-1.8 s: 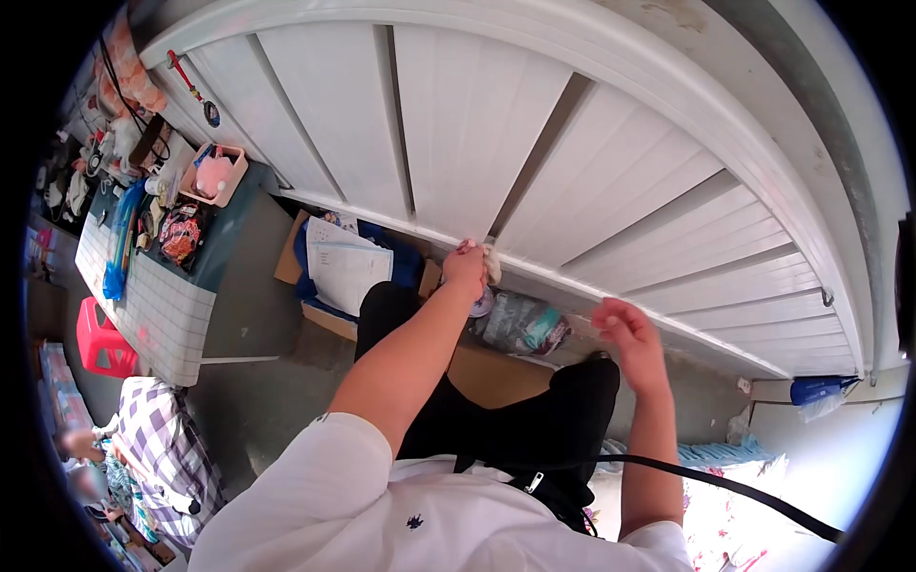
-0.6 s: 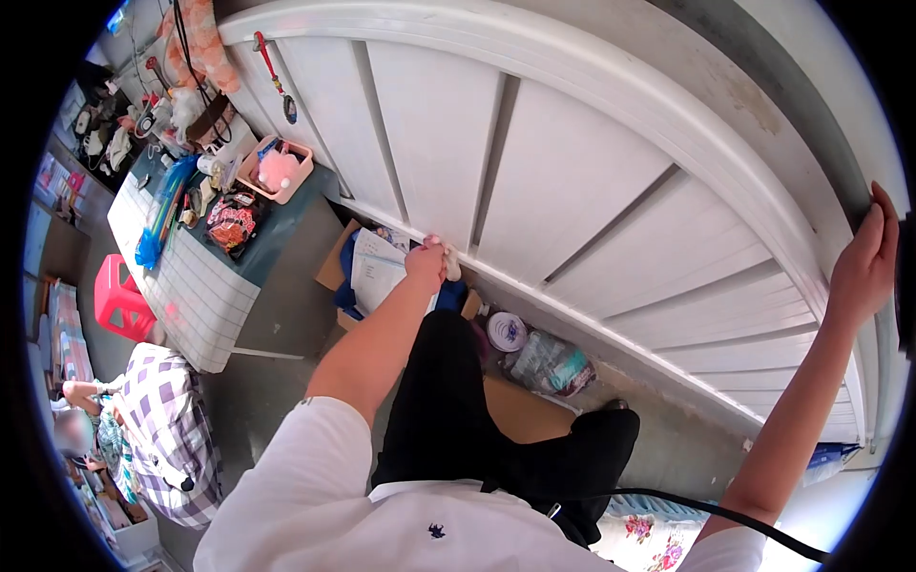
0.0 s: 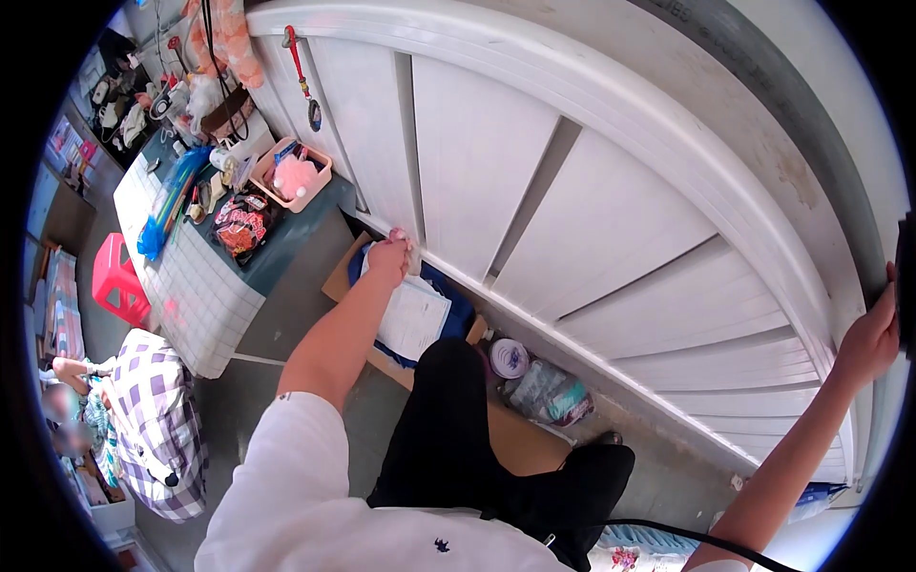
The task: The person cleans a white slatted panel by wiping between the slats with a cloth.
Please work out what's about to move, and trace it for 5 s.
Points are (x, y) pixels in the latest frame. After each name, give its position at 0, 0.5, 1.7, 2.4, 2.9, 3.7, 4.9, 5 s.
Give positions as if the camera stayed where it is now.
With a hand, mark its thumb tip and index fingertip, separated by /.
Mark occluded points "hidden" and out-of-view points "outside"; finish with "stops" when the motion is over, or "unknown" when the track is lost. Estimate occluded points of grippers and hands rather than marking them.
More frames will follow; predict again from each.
small pink and white cloth: (406, 249) (366, 223) (372, 225) (424, 257) (420, 257) (481, 293) (481, 279) (481, 278)
left hand: (402, 237)/(401, 239) (364, 213)/(363, 213) (376, 219)/(377, 227) (422, 243)/(419, 249) (423, 247)/(422, 246) (493, 314)/(490, 302) (488, 284)/(477, 281) (486, 277)/(472, 281)
right hand: (894, 288)/(891, 262) (899, 286)/(889, 269) (896, 306)/(900, 286) (896, 291)/(892, 264) stops

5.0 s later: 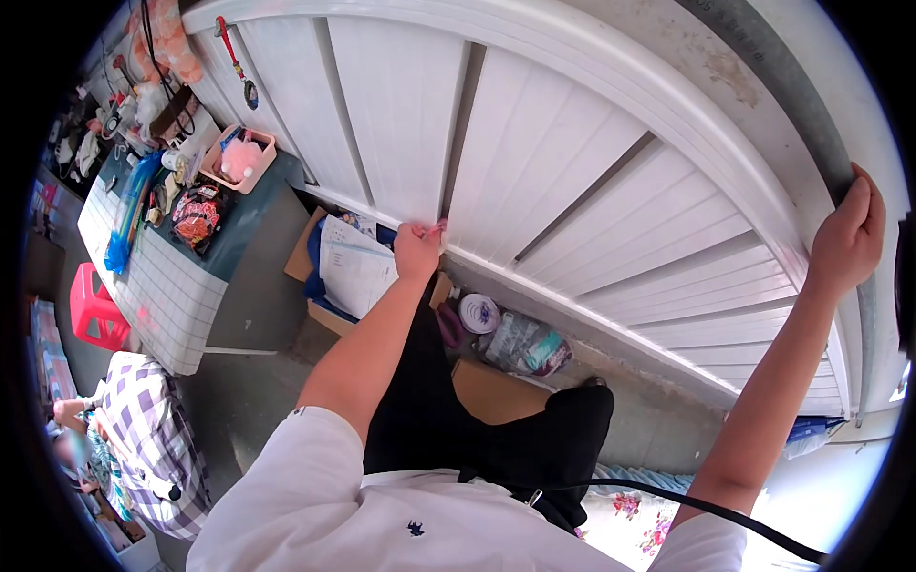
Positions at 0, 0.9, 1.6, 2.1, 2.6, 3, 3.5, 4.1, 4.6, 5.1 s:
small pink and white cloth: (432, 230) (431, 245) (429, 243) (433, 246) (379, 268) (373, 216) (379, 228) (381, 230) (375, 251) (444, 256)
left hand: (437, 228)/(425, 235) (447, 273)/(438, 232) (435, 271)/(438, 230) (437, 257)/(442, 230) (373, 265)/(381, 259) (376, 224)/(370, 203) (373, 234)/(372, 198) (380, 245)/(368, 210) (376, 255)/(372, 237) (443, 259)/(436, 232)

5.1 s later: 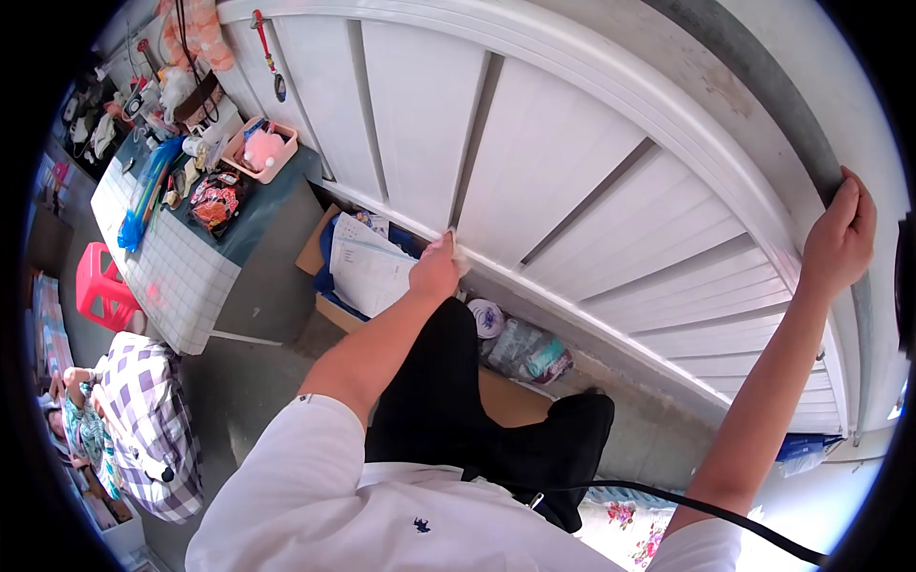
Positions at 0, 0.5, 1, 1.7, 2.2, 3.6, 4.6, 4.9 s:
small pink and white cloth: (454, 256) (447, 256) (417, 250) (411, 224) (440, 238) (568, 321) (680, 366) (635, 356)
left hand: (453, 259)/(447, 233) (450, 267)/(446, 233) (413, 250)/(414, 238) (411, 223)/(402, 219) (449, 234)/(451, 244) (565, 302)/(566, 304) (538, 361)/(540, 343) (418, 326)/(417, 314)
right hand: (852, 183)/(844, 168) (852, 184)/(846, 167) (852, 184)/(847, 167) (857, 179)/(844, 174) (849, 184)/(846, 168) (844, 320)/(854, 301) (667, 361)/(666, 361) (616, 335)/(616, 336)

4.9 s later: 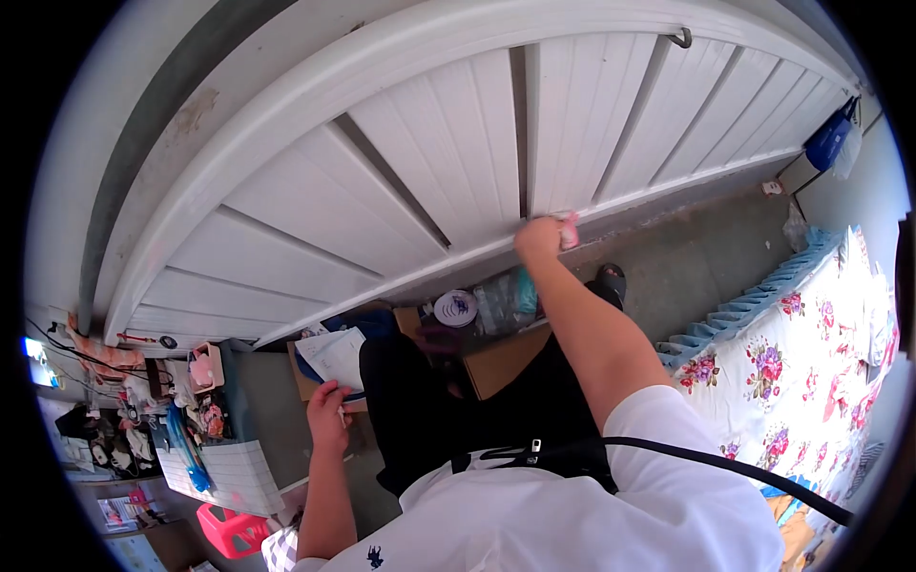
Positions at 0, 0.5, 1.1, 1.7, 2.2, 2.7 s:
small pink and white cloth: (567, 230) (416, 284) (631, 197) (657, 185) (516, 245) (730, 100)
left hand: (339, 391)/(336, 382) (309, 408)/(306, 401) (297, 159)/(289, 125) outside outside outside
right hand: (527, 233)/(533, 232) (421, 266)/(417, 267) (617, 198)/(619, 200) (652, 191)/(658, 189) (514, 244)/(511, 235) (718, 99)/(720, 98)

